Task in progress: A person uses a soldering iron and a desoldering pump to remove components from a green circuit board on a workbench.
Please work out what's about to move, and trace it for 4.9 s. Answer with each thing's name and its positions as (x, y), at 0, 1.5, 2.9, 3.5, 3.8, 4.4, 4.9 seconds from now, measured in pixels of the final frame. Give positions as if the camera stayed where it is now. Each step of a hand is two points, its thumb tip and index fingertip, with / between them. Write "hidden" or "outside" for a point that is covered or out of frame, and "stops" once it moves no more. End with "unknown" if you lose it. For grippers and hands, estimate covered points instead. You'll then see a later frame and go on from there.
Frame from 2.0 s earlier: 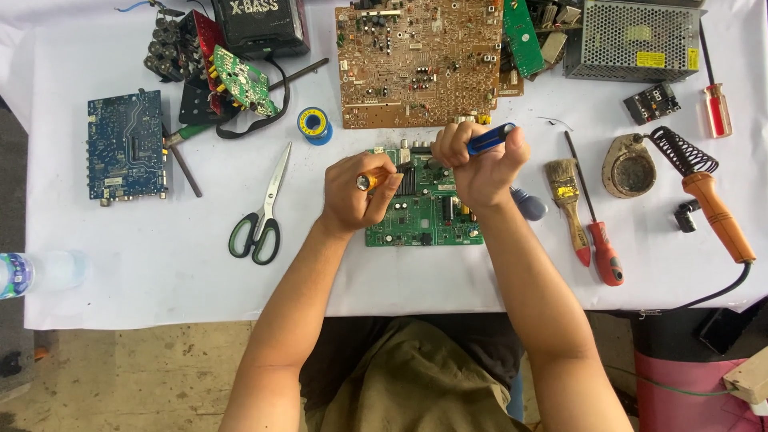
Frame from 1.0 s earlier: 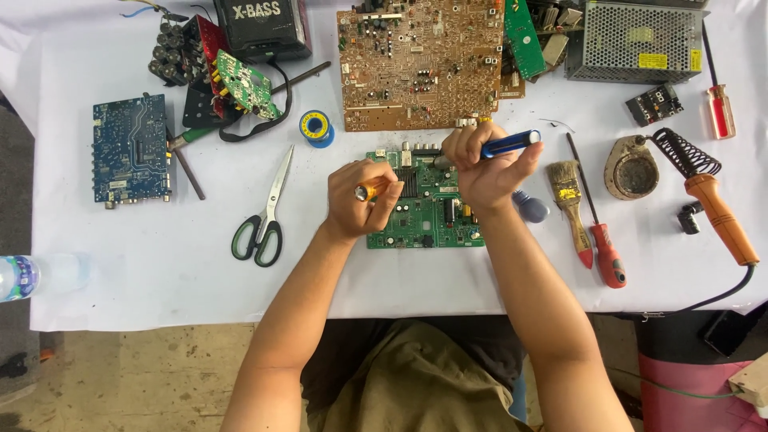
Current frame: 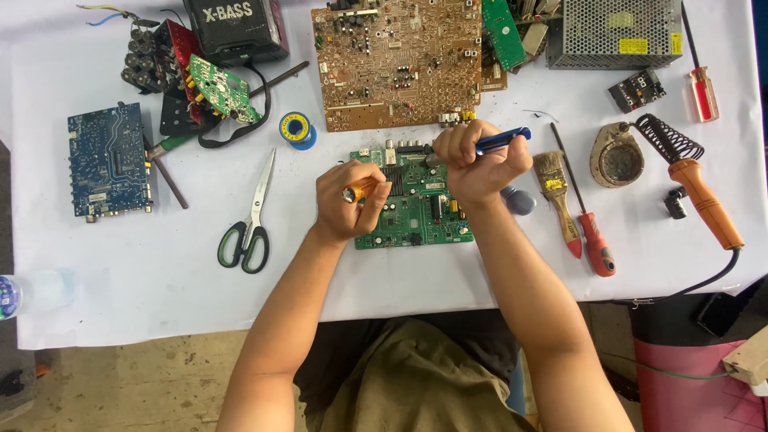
orange-handled soldering tool: (360, 190) (361, 188) (361, 190) (370, 196) (368, 196) (366, 195) (346, 182)
blue desoldering pump: (486, 145) (470, 141) (457, 133) (531, 134) (513, 133) (501, 145) (523, 137)
left hand: (388, 184)/(385, 179) (388, 183)/(386, 178) (390, 186)/(386, 181) (397, 192)/(396, 187) (396, 190)/(395, 185) (393, 188)/(390, 182) (374, 173)/(370, 171)
right hand: (524, 139)/(472, 160) (473, 140)/(453, 150) (439, 136)/(435, 142) (598, 142)/(520, 154) (572, 130)/(503, 153) (561, 149)/(491, 163) (586, 147)/(513, 156)

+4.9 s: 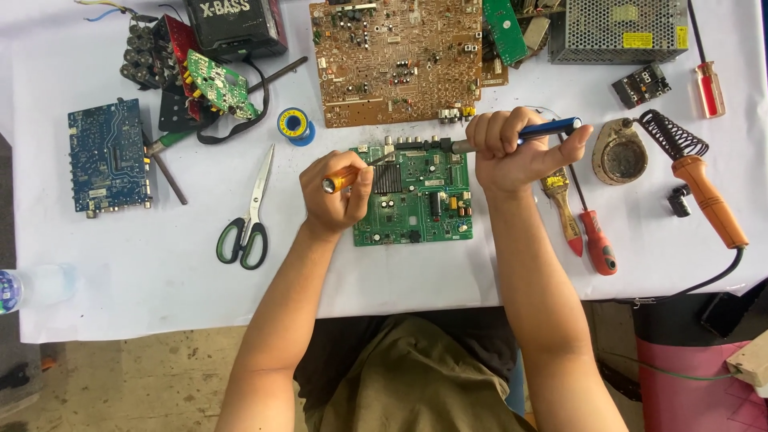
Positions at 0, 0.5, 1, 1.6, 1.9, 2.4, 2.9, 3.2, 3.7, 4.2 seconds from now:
orange-handled soldering tool: (343, 179) (301, 168) (312, 153) (309, 143) (322, 138) (332, 147) (329, 152) (325, 140) (343, 106) (327, 106)
blue desoldering pump: (523, 133) (509, 137) (506, 137) (451, 144) (428, 146) (422, 148) (425, 140) (425, 163) (440, 153) (436, 113)
left hand: (371, 170)/(367, 168) (321, 153)/(320, 158) (331, 142)/(329, 147) (332, 140)/(320, 130) (333, 147)/(329, 125) (352, 145)/(335, 133) (355, 148)/(336, 138) (344, 142)/(337, 128) (360, 110)/(358, 112) (341, 118)/(347, 103)
right hand: (587, 144)/(513, 152) (570, 141)/(500, 156) (565, 140)/(496, 157) (447, 150)/(422, 147) (409, 150)/(399, 135) (405, 155)/(405, 151) (397, 150)/(405, 135) (387, 155)/(397, 151) (406, 140)/(410, 142) (396, 131)/(404, 126)

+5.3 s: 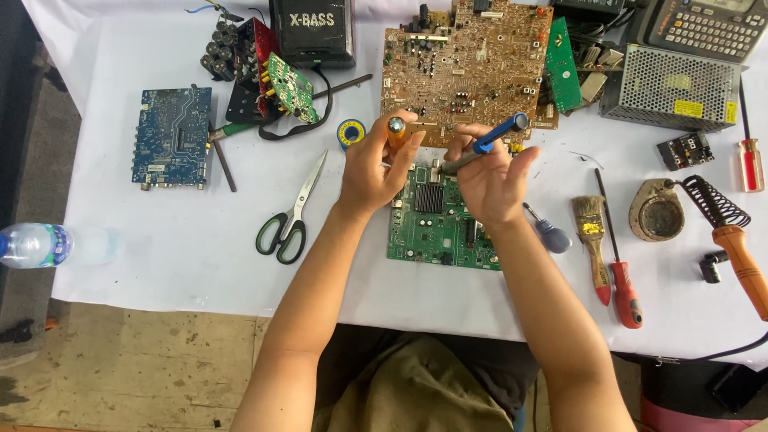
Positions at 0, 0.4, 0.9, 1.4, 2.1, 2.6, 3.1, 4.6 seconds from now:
blue desoldering pump: (486, 143) (486, 143) (482, 150) (463, 149) (463, 148) (467, 157) (467, 149) (461, 154)
left hand: (419, 140)/(414, 120) (419, 139)/(416, 123) (419, 140)/(416, 131) (419, 149)/(417, 136) (416, 149)/(417, 141) (417, 146)/(418, 139) (413, 147)/(419, 137) (412, 138)/(412, 118)
right hand: (531, 156)/(464, 135) (542, 134)/(476, 158) (503, 147)/(471, 161) (473, 157)/(444, 155) (471, 161)/(442, 164) (512, 156)/(456, 176) (479, 147)/(451, 164) (469, 157)/(447, 173)

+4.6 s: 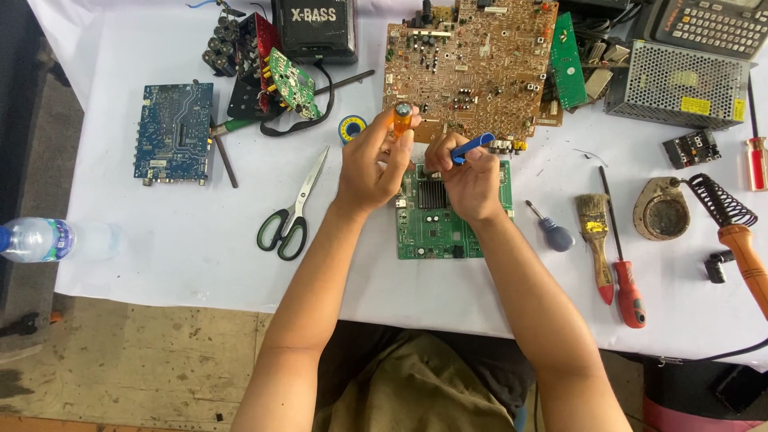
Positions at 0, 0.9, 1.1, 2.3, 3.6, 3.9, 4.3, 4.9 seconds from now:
orange-handled soldering tool: (402, 121) (406, 130) (405, 132) (406, 127) (415, 131) (411, 125) (412, 128) (403, 122)
blue desoldering pump: (463, 150) (493, 150) (480, 156) (464, 141) (477, 143) (484, 139) (486, 140) (463, 153)
right hand: (471, 153)/(449, 169) (511, 153)/(471, 164) (492, 156)/(457, 168) (459, 154)/(441, 151) (458, 152)/(453, 144) (463, 150)/(457, 141) (466, 147)/(458, 138) (432, 158)/(441, 146)

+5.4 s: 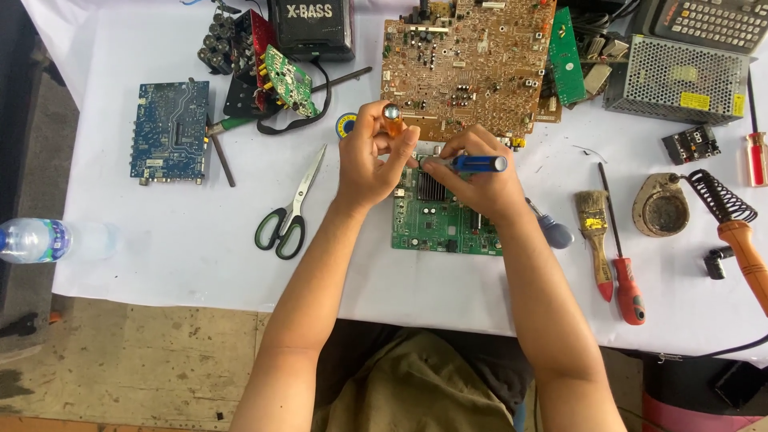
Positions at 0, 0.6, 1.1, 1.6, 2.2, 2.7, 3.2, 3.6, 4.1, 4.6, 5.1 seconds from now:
orange-handled soldering tool: (392, 122) (396, 123) (401, 127) (397, 130) (405, 127) (401, 144) (397, 130) (393, 121) (399, 119) (400, 124) (390, 122)
blue desoldering pump: (468, 163) (469, 159) (475, 153) (479, 150) (492, 143) (511, 161) stops
left hand: (412, 134)/(402, 111) (410, 135)/(403, 108) (411, 138)/(408, 115) (419, 141)/(407, 119) (417, 141)/(420, 117) (414, 139)/(421, 123) (409, 139)/(414, 126) (404, 133)/(407, 117) (419, 131)/(397, 114) (418, 134)/(409, 125) (410, 127)/(404, 124)
right hand: (428, 160)/(442, 157) (431, 156)/(439, 151) (439, 155)/(446, 151) (439, 153)/(447, 152) (452, 149)/(459, 152) (475, 153)/(479, 153) (475, 156)/(477, 157) (477, 155)/(480, 157) (475, 156)/(481, 152) (475, 158)/(480, 157) (477, 158)/(481, 159)

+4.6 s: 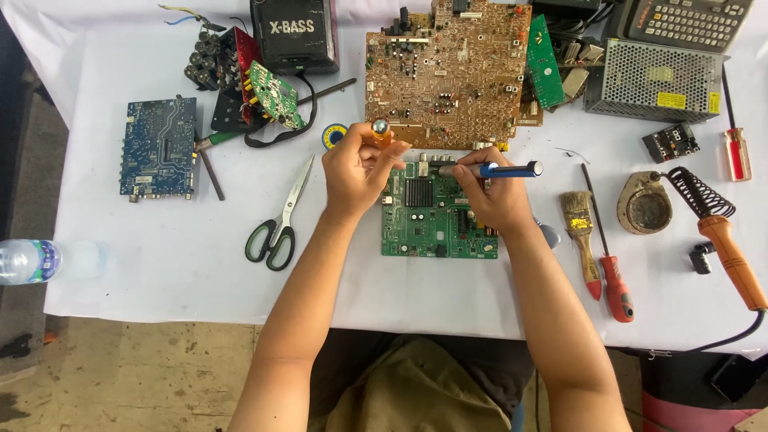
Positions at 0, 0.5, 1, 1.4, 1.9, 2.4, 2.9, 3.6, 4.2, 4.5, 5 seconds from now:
orange-handled soldering tool: (382, 134) (372, 133) (367, 129) (372, 131) (379, 138) (376, 141) (370, 131) (370, 122) (371, 129) (375, 126) (378, 126)
blue desoldering pump: (491, 172) (492, 172) (495, 162) (493, 168) (490, 174) (492, 175) (491, 176) (493, 176) (493, 178) (504, 173) (512, 168)

